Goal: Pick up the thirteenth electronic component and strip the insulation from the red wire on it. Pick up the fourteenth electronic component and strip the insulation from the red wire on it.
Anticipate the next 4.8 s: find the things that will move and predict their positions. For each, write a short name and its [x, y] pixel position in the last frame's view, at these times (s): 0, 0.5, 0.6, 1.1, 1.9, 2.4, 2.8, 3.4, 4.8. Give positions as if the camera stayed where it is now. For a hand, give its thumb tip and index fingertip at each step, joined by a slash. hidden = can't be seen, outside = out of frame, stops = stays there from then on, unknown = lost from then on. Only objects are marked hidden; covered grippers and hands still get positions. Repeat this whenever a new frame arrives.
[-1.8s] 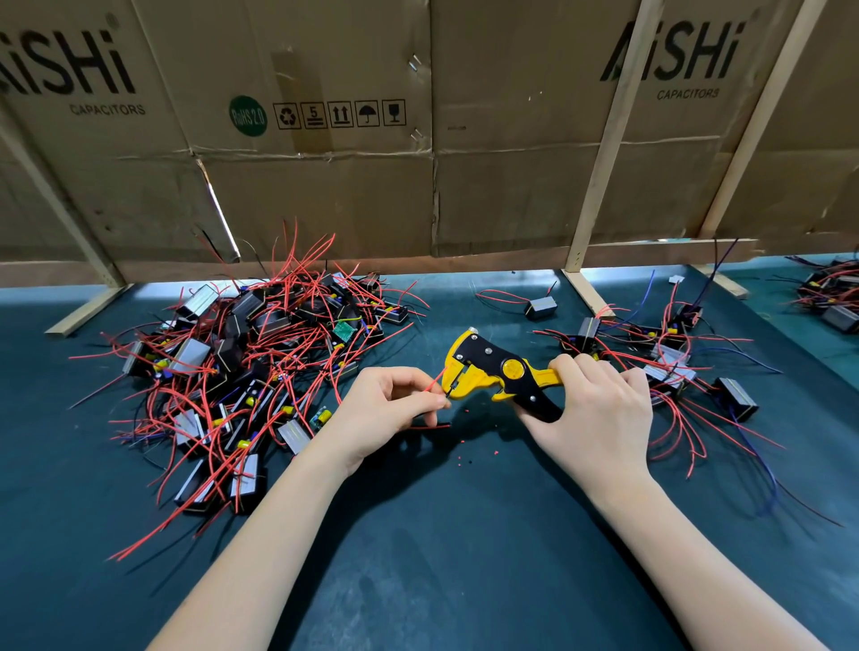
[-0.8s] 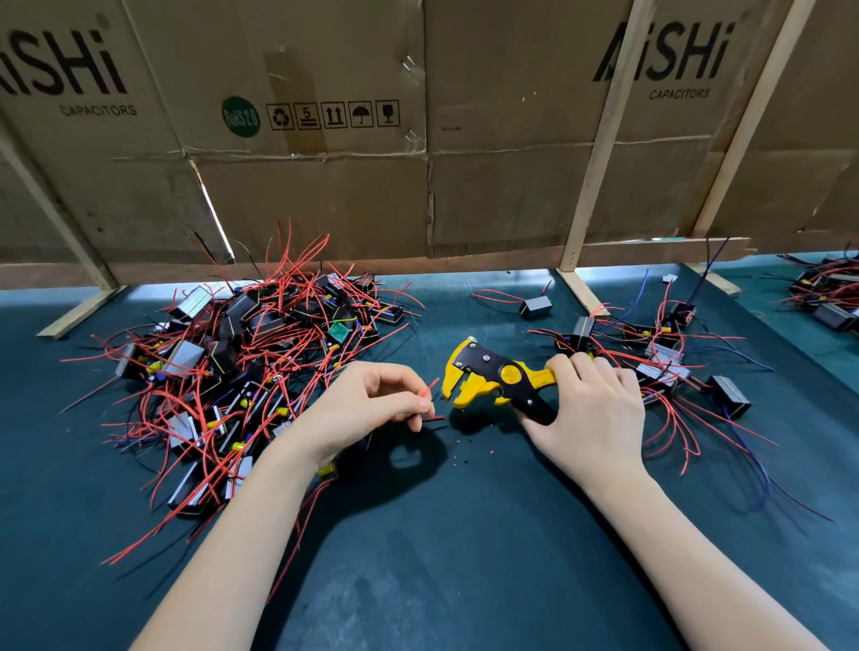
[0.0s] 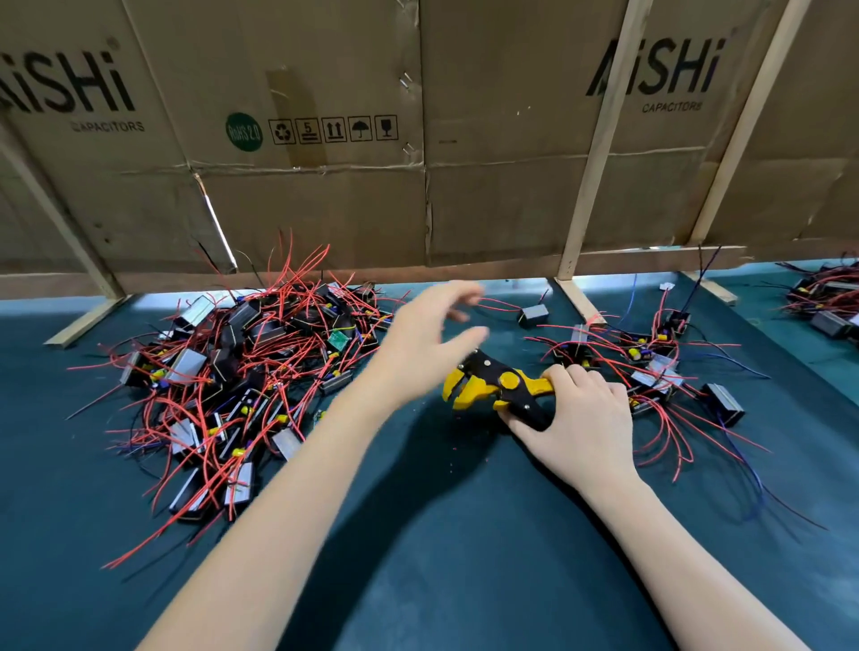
yellow and black wire stripper: [494, 383] [494, 380] [498, 377] [499, 376] [507, 372] [509, 372] [509, 371] [510, 370] [491, 382]
small black component with red wires: [336, 383] [337, 381] [338, 381] [344, 330] [398, 449] [376, 467] [372, 473] [430, 463] [391, 483]
left hand: [478, 333]/[483, 293] [326, 389]/[327, 365] [329, 391]/[327, 364] [349, 339]/[339, 321] [435, 398]/[425, 380] [403, 397]/[416, 379] [421, 394]/[428, 391] [384, 390]/[352, 344] [443, 411]/[440, 418]

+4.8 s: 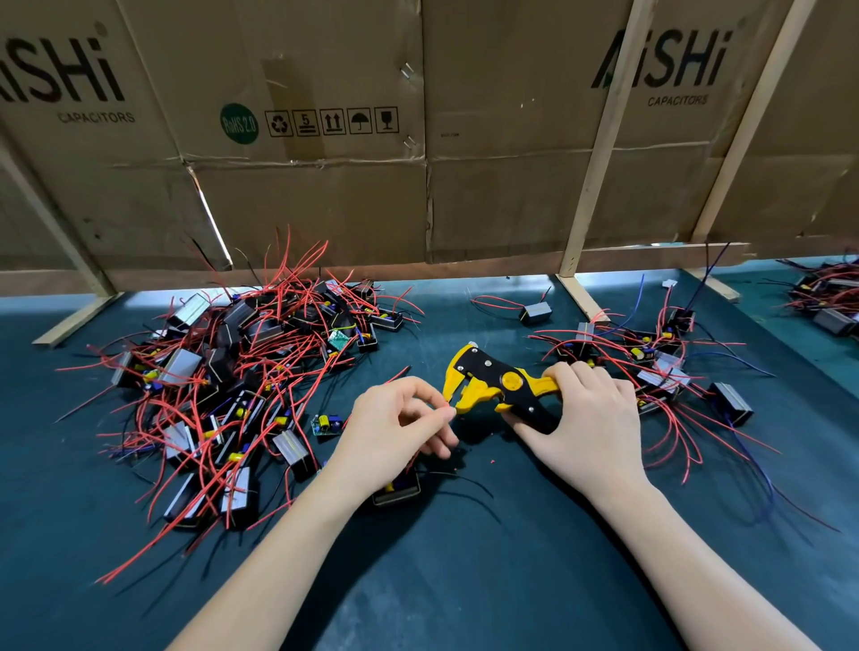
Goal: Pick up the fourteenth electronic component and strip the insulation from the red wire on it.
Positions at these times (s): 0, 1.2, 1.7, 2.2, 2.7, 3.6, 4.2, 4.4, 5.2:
small black component with red wires: [396, 489] [397, 483] [396, 486] [396, 487] [393, 489] [385, 495] [404, 489] [410, 493] [420, 501]
left hand: [447, 412]/[444, 420] [431, 418]/[425, 411] [428, 422]/[426, 414] [427, 424]/[426, 414] [433, 425]/[429, 415] [451, 484]/[444, 480] [438, 401]/[439, 417] [438, 404]/[434, 421] [439, 406]/[441, 423]

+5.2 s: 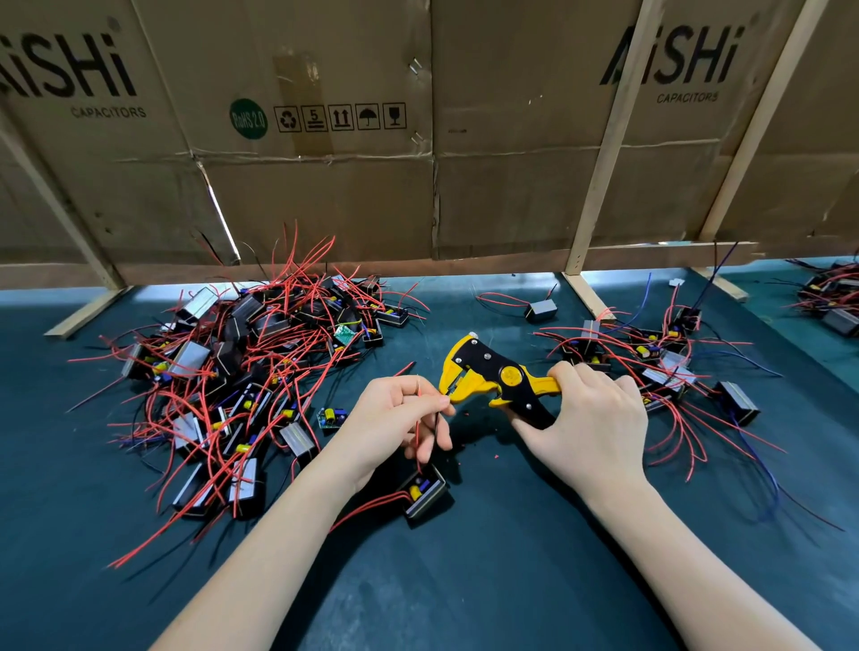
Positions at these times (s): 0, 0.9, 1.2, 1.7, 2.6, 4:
small black component with red wires: [424, 494] [417, 497] [415, 497] [395, 506] [368, 474] [628, 316]
left hand: [444, 401]/[446, 417] [448, 405]/[448, 424] [449, 407]/[448, 426] [454, 428]/[448, 447] [436, 399]/[431, 421] [438, 356]/[449, 340]
right hand: [509, 405]/[558, 394] [510, 409]/[556, 402] [507, 423]/[555, 412] [513, 415]/[558, 395] [523, 417]/[561, 391] [519, 411]/[558, 390]

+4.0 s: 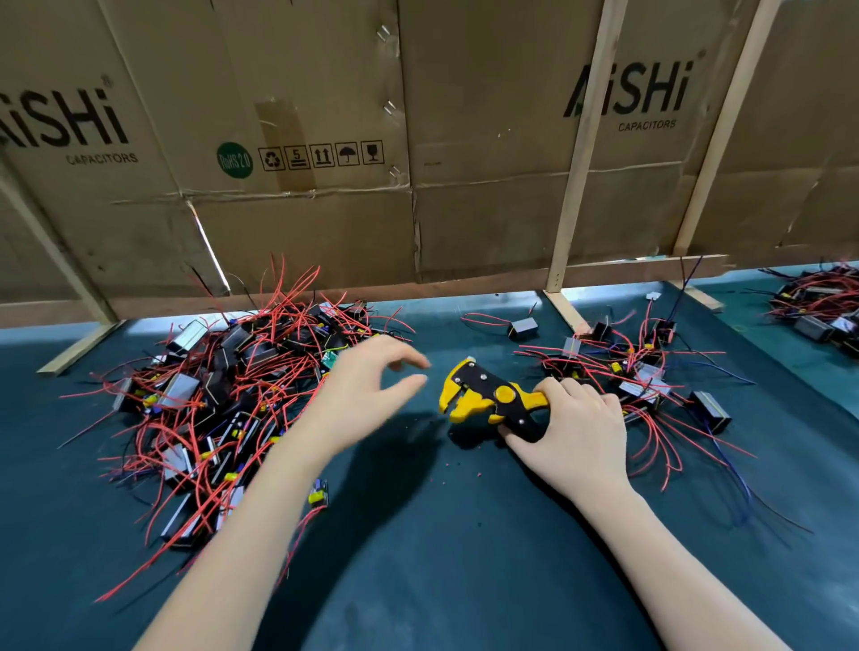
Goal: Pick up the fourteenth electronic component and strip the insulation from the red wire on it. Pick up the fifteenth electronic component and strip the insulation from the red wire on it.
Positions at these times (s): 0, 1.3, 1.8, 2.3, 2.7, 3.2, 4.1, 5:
yellow and black wire stripper: [490, 395] [566, 346] [562, 345] [495, 380] [490, 379] [481, 387] [478, 390] [477, 395]
small black component with red wires: hidden [386, 413] [397, 508] [406, 492] [402, 497] [398, 505] [398, 512] [396, 515]
left hand: [418, 378]/[428, 363] [348, 381]/[367, 435] [397, 412]/[372, 450] [411, 406]/[413, 409] [415, 398]/[418, 402] [423, 413]/[429, 420] [419, 420]/[426, 430] [420, 426]/[424, 436]
right hand: [501, 429]/[538, 406] [540, 369]/[537, 377] [536, 372]/[536, 383] [500, 406]/[543, 395] [494, 404]/[542, 397] [490, 418]/[538, 406] stops

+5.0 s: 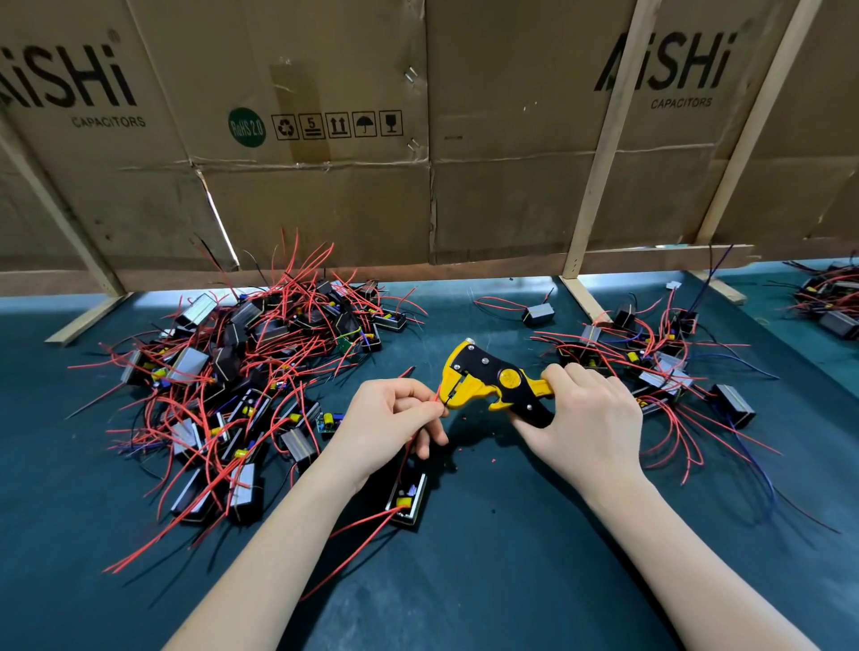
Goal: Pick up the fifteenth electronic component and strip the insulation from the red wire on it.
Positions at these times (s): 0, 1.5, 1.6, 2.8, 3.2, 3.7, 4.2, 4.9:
small black component with red wires: [408, 498] [412, 510] [411, 509] [408, 513] [408, 513] [407, 514] [409, 514] [472, 462]
left hand: [434, 409]/[438, 420] [451, 402]/[462, 442] [451, 402]/[462, 442] [446, 413]/[467, 437] [446, 412]/[468, 437] [444, 414]/[464, 440] [446, 413]/[465, 442] [478, 374]/[479, 400]

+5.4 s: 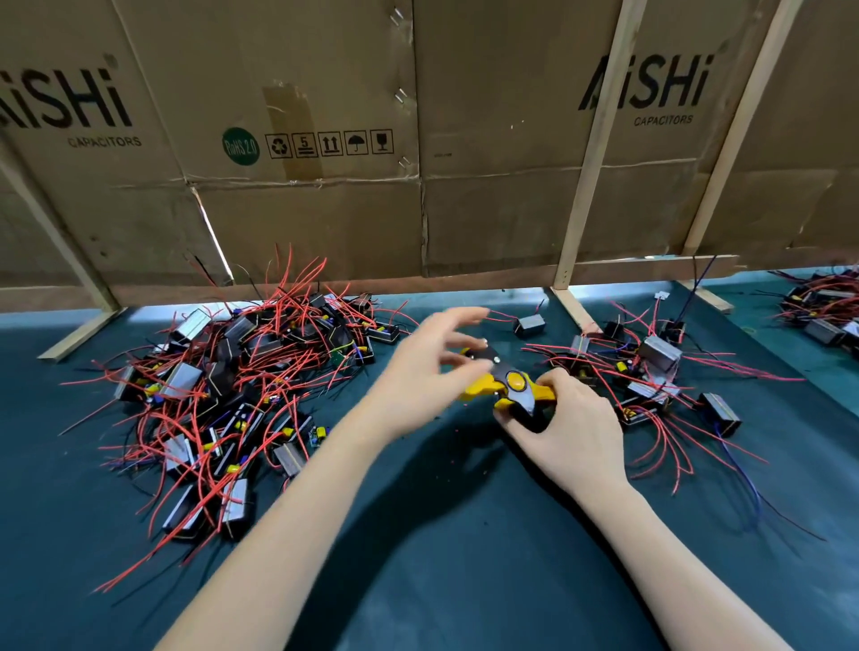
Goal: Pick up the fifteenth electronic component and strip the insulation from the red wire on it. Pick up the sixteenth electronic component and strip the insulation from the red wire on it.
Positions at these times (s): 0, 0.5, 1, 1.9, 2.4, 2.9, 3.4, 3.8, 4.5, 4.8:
yellow and black wire stripper: [503, 381] [538, 355] [565, 346] [547, 352] [543, 355] [499, 384] stops
small black component with red wires: hidden hidden [343, 373] [344, 456] [347, 486] [389, 486] [391, 486] [405, 494] stops
left hand: [486, 364]/[491, 313] [337, 383]/[331, 384] [321, 347]/[328, 350] [366, 350]/[381, 355] [387, 412]/[395, 410] [436, 424]/[439, 421] [433, 415]/[443, 418] [437, 415]/[452, 424] stops
right hand: [497, 410]/[537, 400] [523, 376]/[528, 369] [544, 373]/[553, 394] [533, 377]/[549, 400] [527, 384]/[546, 398] [527, 423]/[563, 393] [516, 417]/[561, 391] [515, 403]/[562, 393] [516, 401]/[561, 398] [514, 404]/[561, 400]

